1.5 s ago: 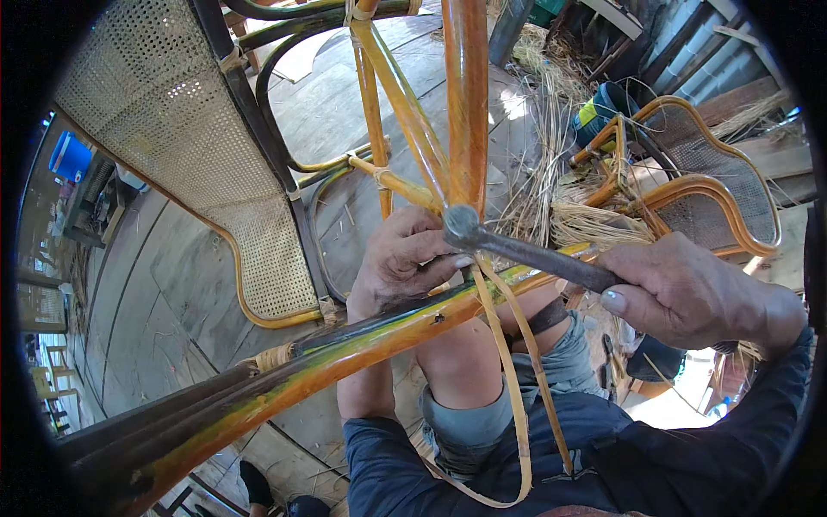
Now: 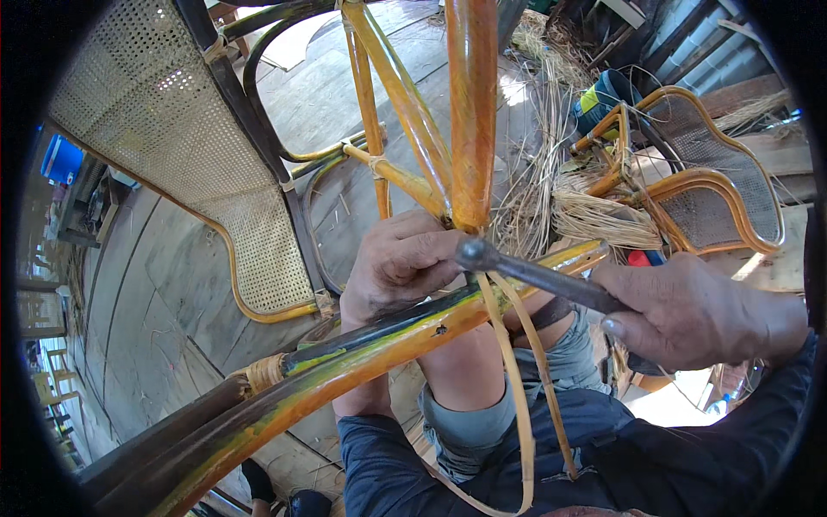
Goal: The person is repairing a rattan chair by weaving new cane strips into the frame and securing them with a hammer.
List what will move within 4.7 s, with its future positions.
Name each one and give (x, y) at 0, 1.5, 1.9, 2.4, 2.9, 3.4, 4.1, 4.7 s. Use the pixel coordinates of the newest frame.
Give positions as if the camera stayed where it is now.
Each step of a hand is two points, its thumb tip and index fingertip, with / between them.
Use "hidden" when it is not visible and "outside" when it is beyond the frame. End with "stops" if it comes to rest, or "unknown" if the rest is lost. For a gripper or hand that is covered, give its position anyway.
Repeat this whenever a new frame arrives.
metal hammer: (543, 278) (572, 247) (571, 236) (607, 264) (542, 252) (546, 241) (541, 240) (609, 329)
rattan chair with woven cane back: (375, 165) (364, 187) (365, 188) (364, 189) (369, 188) (371, 185) (370, 185) (384, 162)
long curved cane strip: (521, 401) (537, 423) stops
left hand: (462, 277)/(461, 245) (468, 341)/(437, 283) (464, 334)/(440, 266) (463, 345)/(442, 275) (461, 333)/(449, 271) (464, 334)/(443, 259) (459, 335)/(444, 270) (383, 317)/(424, 265)
right hand: (622, 337)/(602, 297) (632, 324)/(623, 294) (623, 318)/(620, 286) (624, 335)/(616, 302) (604, 305)/(606, 281) (601, 302)/(601, 282) (600, 302)/(597, 285) (609, 343)/(612, 342)

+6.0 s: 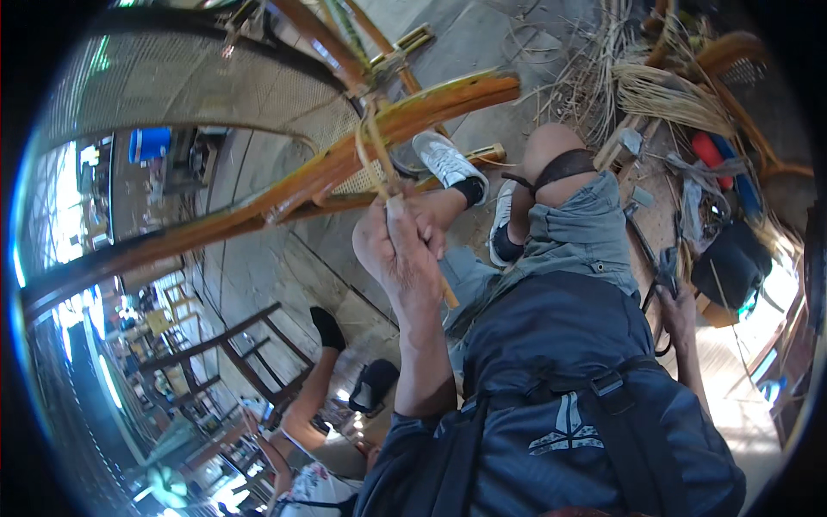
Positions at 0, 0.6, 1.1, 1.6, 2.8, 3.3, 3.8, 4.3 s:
long curved cane strip: (377, 184) (411, 249) (313, 213) stops
cutting pliers: (668, 269) (489, 275) (635, 212) (680, 231) (676, 238) (666, 236) (653, 234) (656, 190)
left hand: (384, 210)/(399, 193) (445, 308)/(452, 299) (355, 332)/(351, 315) (584, 325)/(592, 313) (644, 185)/(642, 192) (651, 174)/(644, 185) (651, 174)/(647, 180) (643, 190)/(641, 192)
right hand: (659, 287)/(660, 286) (503, 288)/(503, 258) (626, 225)/(635, 222) (652, 239)/(656, 231) (671, 252)/(678, 250) (681, 258)/(688, 249) (651, 254)/(648, 240) (642, 206)/(642, 197)

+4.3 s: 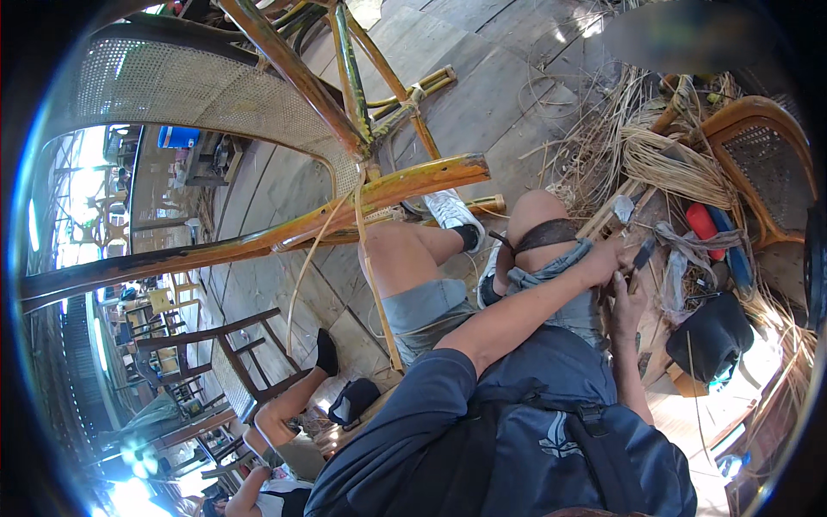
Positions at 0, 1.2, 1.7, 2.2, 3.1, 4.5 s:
cutting pliers: (640, 262) (637, 281) (638, 286) (649, 297) (614, 322) hidden
silver strip of staples: hidden (616, 257) (619, 260) (636, 260) (645, 250) (645, 250)
left hand: (628, 260)/(627, 262) (627, 245)/(624, 250) (629, 249)/(625, 253) (638, 262)/(631, 271) (518, 233)/(518, 220) (265, 294)/(265, 285)
right hand: (622, 277)/(625, 267) (638, 304)/(640, 289) (630, 304)/(631, 314) (638, 311)/(640, 313) (525, 296)/(514, 285) (411, 217)/(392, 193)

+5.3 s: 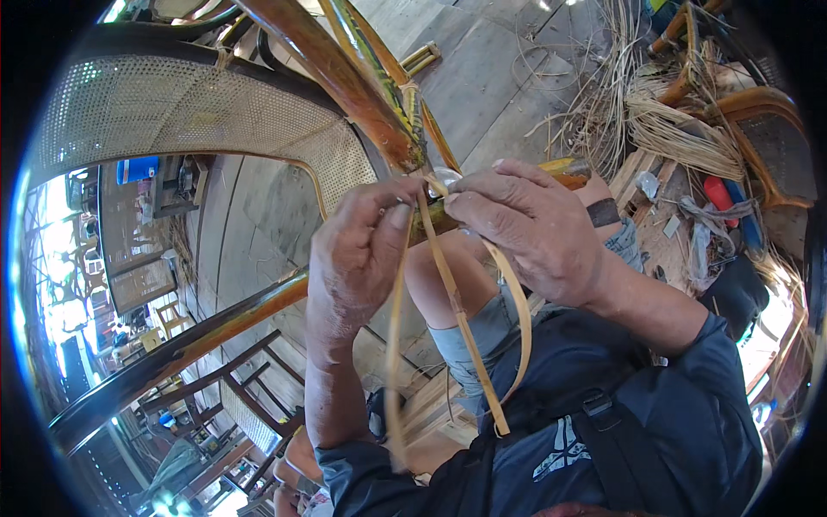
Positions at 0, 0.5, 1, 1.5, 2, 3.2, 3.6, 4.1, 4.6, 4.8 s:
short cane strip piece: (522, 308) (521, 305) (508, 301) (497, 311) (504, 303) (579, 326) (552, 310) (641, 315) (538, 304) (528, 300)
left hand: (398, 209)/(404, 192) (356, 196)/(354, 177) (386, 197)/(385, 187) (409, 205)/(414, 184) (431, 263)/(441, 244) (574, 361)/(574, 353) (558, 325)/(556, 310) (526, 428)/(532, 418) (300, 252)/(286, 227) (328, 209)/(321, 188)
right hand: (483, 240)/(460, 202) (484, 247)/(455, 208) (471, 242)/(447, 208) (468, 248)/(443, 217) (489, 287)/(465, 262) (615, 302)/(605, 303) (605, 338)/(609, 330) (605, 295)/(621, 283) (494, 252)/(483, 222) (483, 253)/(469, 222)

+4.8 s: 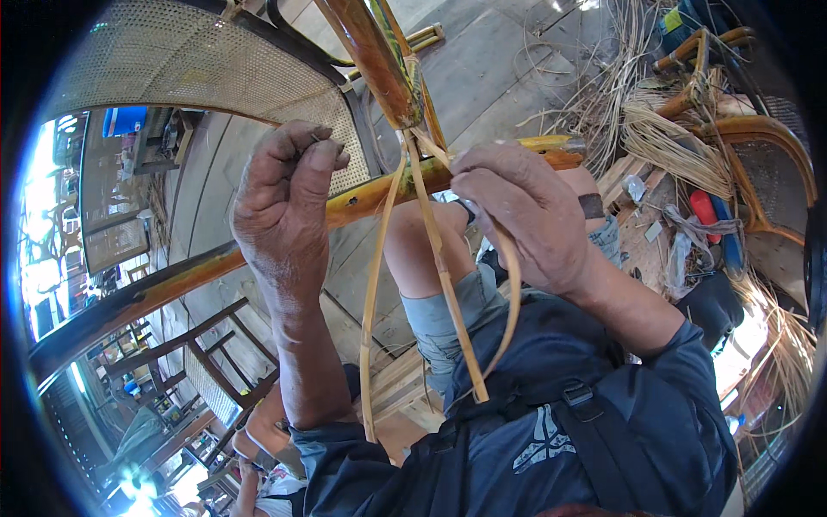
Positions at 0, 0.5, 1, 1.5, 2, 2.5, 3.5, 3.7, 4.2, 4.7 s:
metal hammer: hidden hidden hidden hidden hidden hidden (626, 302) (666, 253) (491, 194) (517, 161)
short cane strip piece: (513, 271) (495, 273) (493, 261) (477, 284) (455, 283) (450, 292) (423, 282) stops
left hand: (320, 153)/(315, 130) (381, 146)/(378, 131) (383, 139)/(381, 122) (408, 148)/(406, 135) (402, 152)/(405, 139) (405, 156)/(409, 138) (400, 144)/(401, 128) (399, 150)/(399, 134) (410, 147)/(407, 134) (413, 148)/(408, 135)
right hand: (472, 217)/(464, 180) (445, 201)/(435, 168) (451, 201)/(438, 163) (448, 204)/(434, 169) (436, 210)/(428, 176) (441, 211)/(429, 172) (629, 298)/(633, 286) (655, 279)/(646, 261) (546, 285)/(533, 270) (554, 284)/(556, 274)

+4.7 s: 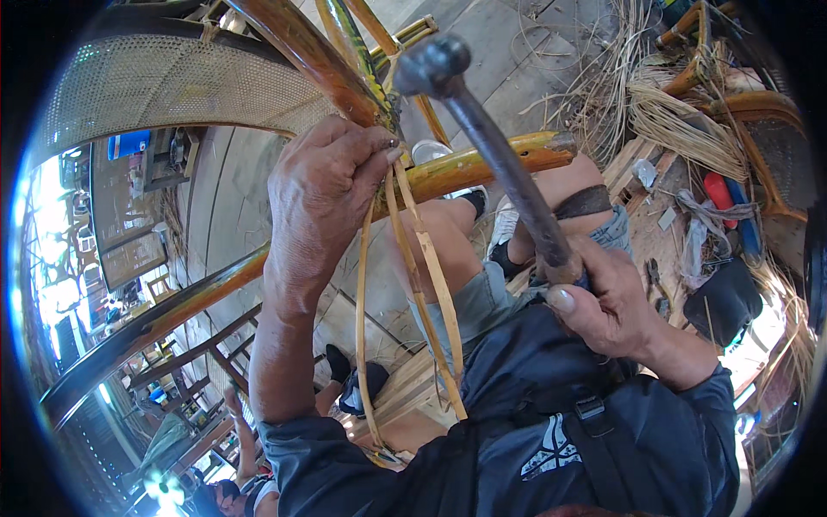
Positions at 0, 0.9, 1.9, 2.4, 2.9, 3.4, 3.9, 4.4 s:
metal hammer: (501, 162) (495, 190) (456, 202) (582, 117) (512, 127) (478, 132) (482, 127) hidden
long curved cane strip: (360, 310) (360, 310) (378, 320) (382, 315) (380, 327) (385, 321) (384, 326) (382, 301)
short cane strip piece: (439, 284) (439, 284) (437, 286) (439, 278) (439, 281) (444, 275) (438, 279) (445, 267)
left hand: (392, 157)/(386, 144) (374, 234)/(389, 172) (410, 221)/(409, 196) (410, 218)/(410, 192) (417, 224)/(411, 201) (421, 222)/(415, 206) (417, 226)/(409, 209) (363, 295)/(323, 270)
right hand: (545, 294)/(550, 280) (544, 289)/(548, 267) (523, 293)/(528, 265) (591, 237)/(593, 216) (551, 116)/(553, 103) (526, 123)/(545, 113) (531, 124)/(547, 116) (591, 153)/(579, 162)

